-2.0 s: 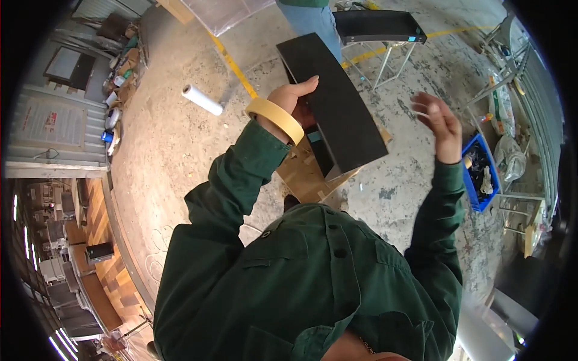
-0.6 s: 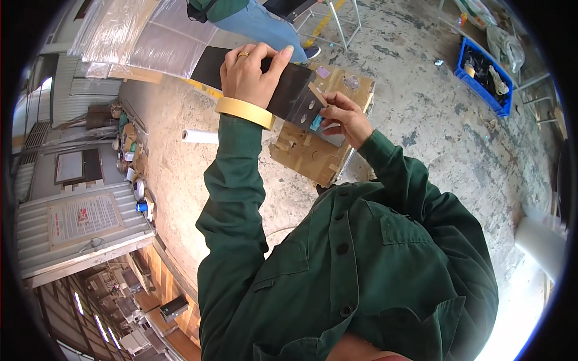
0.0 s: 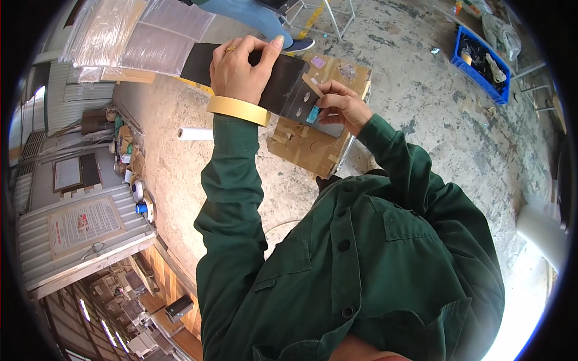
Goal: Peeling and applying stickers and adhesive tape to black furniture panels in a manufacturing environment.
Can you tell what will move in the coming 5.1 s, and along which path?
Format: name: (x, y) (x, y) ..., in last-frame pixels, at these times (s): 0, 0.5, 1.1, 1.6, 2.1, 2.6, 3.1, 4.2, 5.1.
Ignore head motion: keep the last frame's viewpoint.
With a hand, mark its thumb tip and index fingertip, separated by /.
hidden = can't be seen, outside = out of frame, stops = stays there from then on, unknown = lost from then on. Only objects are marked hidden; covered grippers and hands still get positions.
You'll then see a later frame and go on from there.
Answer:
right hand: (320, 101)/(314, 92) (327, 102)/(318, 92) (324, 97)/(319, 88) (319, 110)/(314, 92) (328, 110)/(327, 103) (325, 108)/(324, 104) (324, 104)/(327, 102) (334, 105)/(336, 99) (325, 109)/(327, 104)

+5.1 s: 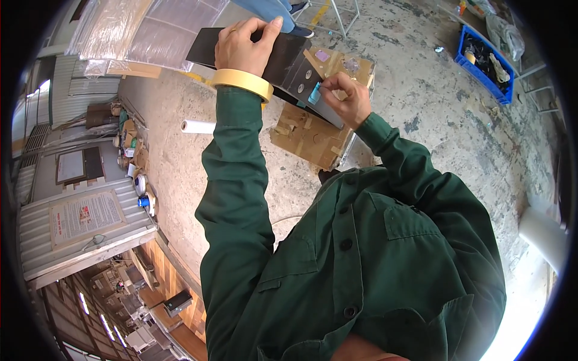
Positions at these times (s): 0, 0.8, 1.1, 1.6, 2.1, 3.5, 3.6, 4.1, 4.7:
black wooden drawer: (271, 70) (270, 66) (277, 60) (278, 59) (275, 62) (275, 67) (273, 67) stops
right hand: (326, 92)/(327, 88) (319, 99)/(322, 94) (318, 100)/(325, 95) (321, 100)/(327, 96) (320, 107)/(313, 95) (322, 107)/(314, 100) (329, 101)/(316, 97) (328, 101)/(321, 100) (350, 111)/(351, 108)

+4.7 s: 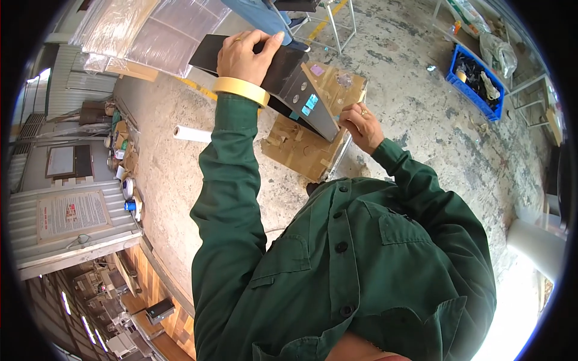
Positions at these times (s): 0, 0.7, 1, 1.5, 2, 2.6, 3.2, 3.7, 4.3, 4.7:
blue sticker piece: (312, 102) (312, 102) (312, 102) (312, 101) (311, 101) (312, 101) (312, 104) (313, 104) (345, 104) (348, 118)
right hand: (342, 124)/(343, 120) (314, 115)/(317, 109) (317, 115)/(319, 110) (318, 115)/(320, 110) (323, 111)/(324, 105) (341, 104)/(342, 98) (321, 96)/(318, 110) (320, 100)/(319, 105) (352, 100)/(348, 106) (352, 114)/(357, 117)

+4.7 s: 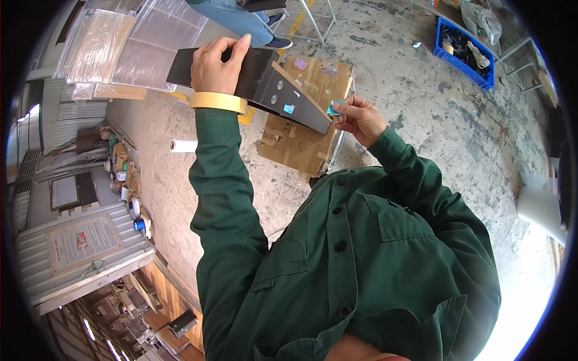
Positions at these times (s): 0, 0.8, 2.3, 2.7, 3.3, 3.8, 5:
black wooden drawer: (251, 84) (256, 101) stops
blue sticker piece: (334, 108) (387, 115) (518, 191) (552, 143) hidden (539, 92) hidden
left hand: (250, 41)/(237, 48) (247, 64)/(234, 46) (514, 173)/(511, 178) (552, 133)/(547, 135) unknown
right hand: (338, 103)/(343, 106) (391, 114)/(389, 110) (522, 188)/(519, 188) (556, 144)/(551, 137) unknown

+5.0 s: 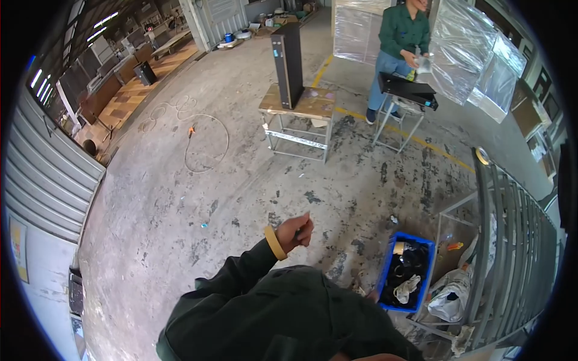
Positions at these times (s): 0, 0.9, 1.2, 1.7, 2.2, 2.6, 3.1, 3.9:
black wooden drawer: (287, 67) (287, 67) (287, 67) (300, 63) (300, 57) (304, 58) (303, 57) (301, 65)
blue sticker piece: hidden (220, 68) (246, 24) hidden hidden hidden hidden hidden
thin metal scraper blade: hidden (330, 133) (302, 86) (282, 65) (282, 62) (283, 61) (284, 59) (281, 65)
left hand: (308, 217)/(305, 235) (218, 63)/(229, 63) (249, 25)/(258, 24) (297, 36)/(300, 36) (297, 37)/(298, 37) stops
right hand: (377, 281)/(376, 283) (329, 139)/(327, 141) (306, 91)/(306, 90) (285, 75)/(287, 74) (286, 70)/(290, 70) (287, 69)/(290, 69) (287, 65)/(290, 65) (285, 76)/(287, 76)

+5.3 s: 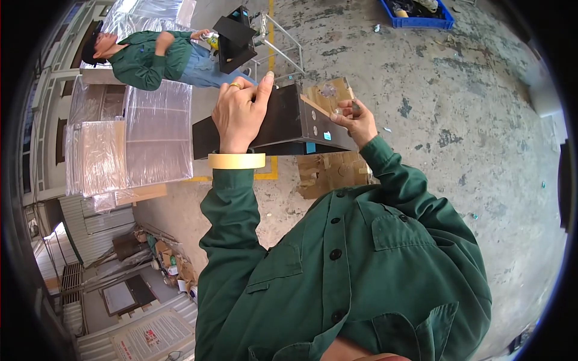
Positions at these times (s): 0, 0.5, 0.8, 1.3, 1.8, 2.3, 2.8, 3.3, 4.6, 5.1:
thin metal scraper blade: (356, 110) (364, 121) (360, 129) (336, 133) (331, 132) (330, 132) stops
right hand: (332, 116)/(339, 108) (350, 127)/(350, 123) (352, 129)/(349, 121) (338, 131)/(333, 123) (333, 131)/(330, 122) stops

